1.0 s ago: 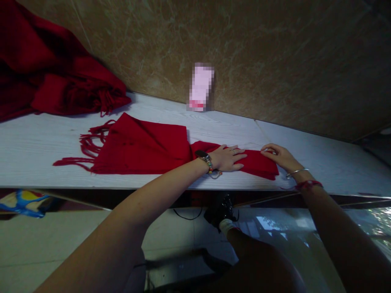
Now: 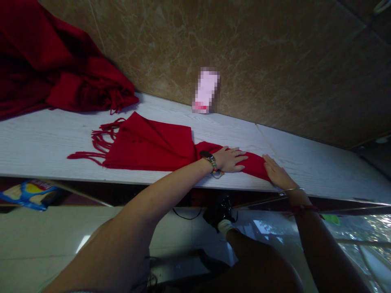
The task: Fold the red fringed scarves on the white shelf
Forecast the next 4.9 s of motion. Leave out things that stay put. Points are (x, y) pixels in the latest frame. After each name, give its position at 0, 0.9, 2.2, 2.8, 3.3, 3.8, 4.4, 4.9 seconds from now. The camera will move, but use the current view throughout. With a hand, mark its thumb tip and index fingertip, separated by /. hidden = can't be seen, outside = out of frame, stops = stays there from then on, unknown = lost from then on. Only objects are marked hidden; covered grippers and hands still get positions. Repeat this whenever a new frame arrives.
red fringed scarf: (188, 151) (188, 151) (190, 161) (188, 154) (189, 154) (191, 154) (191, 154) (196, 153)
left hand: (245, 169)/(247, 159) (245, 169)/(248, 158) (228, 158)/(228, 143) (166, 139)/(166, 130) (171, 144)/(175, 136) (158, 136)/(160, 126) (130, 124)/(126, 113) (134, 128)/(132, 112)
right hand: (263, 163)/(259, 157) (276, 171)/(274, 161) (251, 164)/(247, 155) (253, 163)/(253, 154) (233, 162)/(228, 152) (215, 160)/(211, 150) (231, 160)/(229, 151) (251, 161)/(244, 154)

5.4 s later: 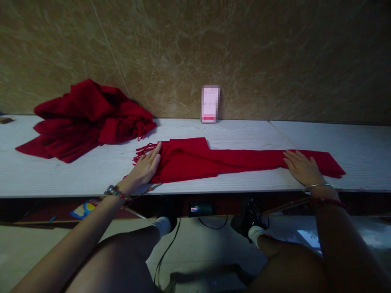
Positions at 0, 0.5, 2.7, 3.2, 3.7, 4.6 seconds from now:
red fringed scarf: (210, 161) (210, 162) (180, 165) (179, 165) (181, 167) (181, 163)
left hand: (158, 155)/(158, 142) (158, 156)/(159, 138) (69, 183)/(85, 174) (147, 152)/(150, 145) (125, 155)/(127, 153) (123, 151)/(123, 147)
right hand: (283, 159)/(277, 154) (239, 166)/(233, 157) (240, 167)/(234, 158) (234, 165)/(224, 160) (243, 161)/(230, 157) (240, 163)/(228, 156)

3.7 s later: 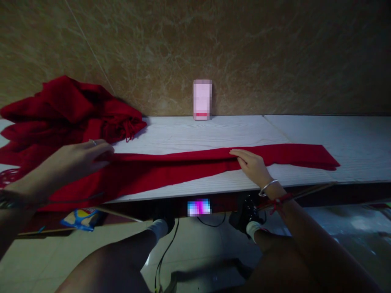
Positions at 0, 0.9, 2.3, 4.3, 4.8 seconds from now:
left hand: (111, 158)/(114, 155) (109, 154)/(110, 149) (97, 167)/(109, 152) (151, 162)/(159, 152) (155, 176)/(165, 162)
right hand: (238, 158)/(225, 155) (235, 160)/(223, 154) (240, 161)/(226, 152) (232, 161)/(220, 152) (231, 168)/(218, 163)

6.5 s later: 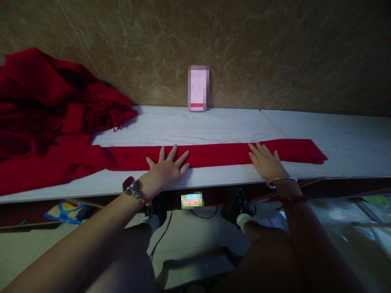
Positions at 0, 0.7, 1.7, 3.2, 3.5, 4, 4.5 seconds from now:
left hand: (187, 163)/(188, 151) (201, 163)/(204, 152) (208, 166)/(211, 154) (192, 163)/(191, 152) (179, 163)/(191, 153) (172, 169)/(190, 157) (191, 160)/(192, 151)
right hand: (250, 154)/(249, 145) (239, 157)/(235, 147) (280, 149)/(283, 144) (217, 164)/(202, 156) (217, 163)/(202, 155) (219, 164)/(205, 159) (213, 166)/(202, 163)

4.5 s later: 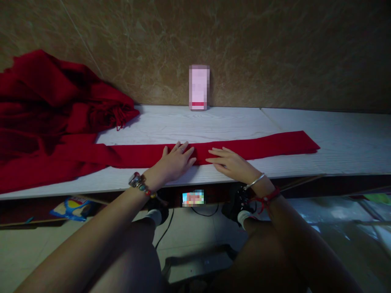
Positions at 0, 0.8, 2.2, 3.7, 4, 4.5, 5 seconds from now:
right hand: (214, 163)/(203, 161) (214, 157)/(207, 147) (259, 146)/(255, 138) unknown

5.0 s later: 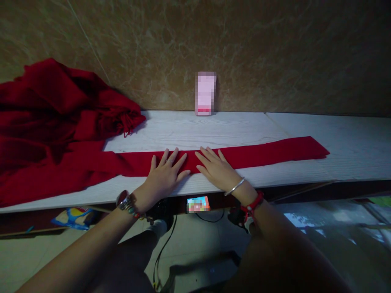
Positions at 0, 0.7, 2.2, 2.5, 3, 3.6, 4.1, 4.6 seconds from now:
left hand: (187, 171)/(185, 156) (170, 165)/(169, 153) (176, 170)/(181, 159) (177, 172)/(181, 159) (169, 171)/(179, 161) (152, 176)/(179, 162) (152, 172)/(177, 160) (151, 176)/(175, 162)
right hand: (198, 167)/(194, 154) (191, 165)/(187, 154) (192, 171)/(184, 163) (193, 171)/(184, 163) (197, 169)/(186, 163) (201, 169)/(186, 166) stops

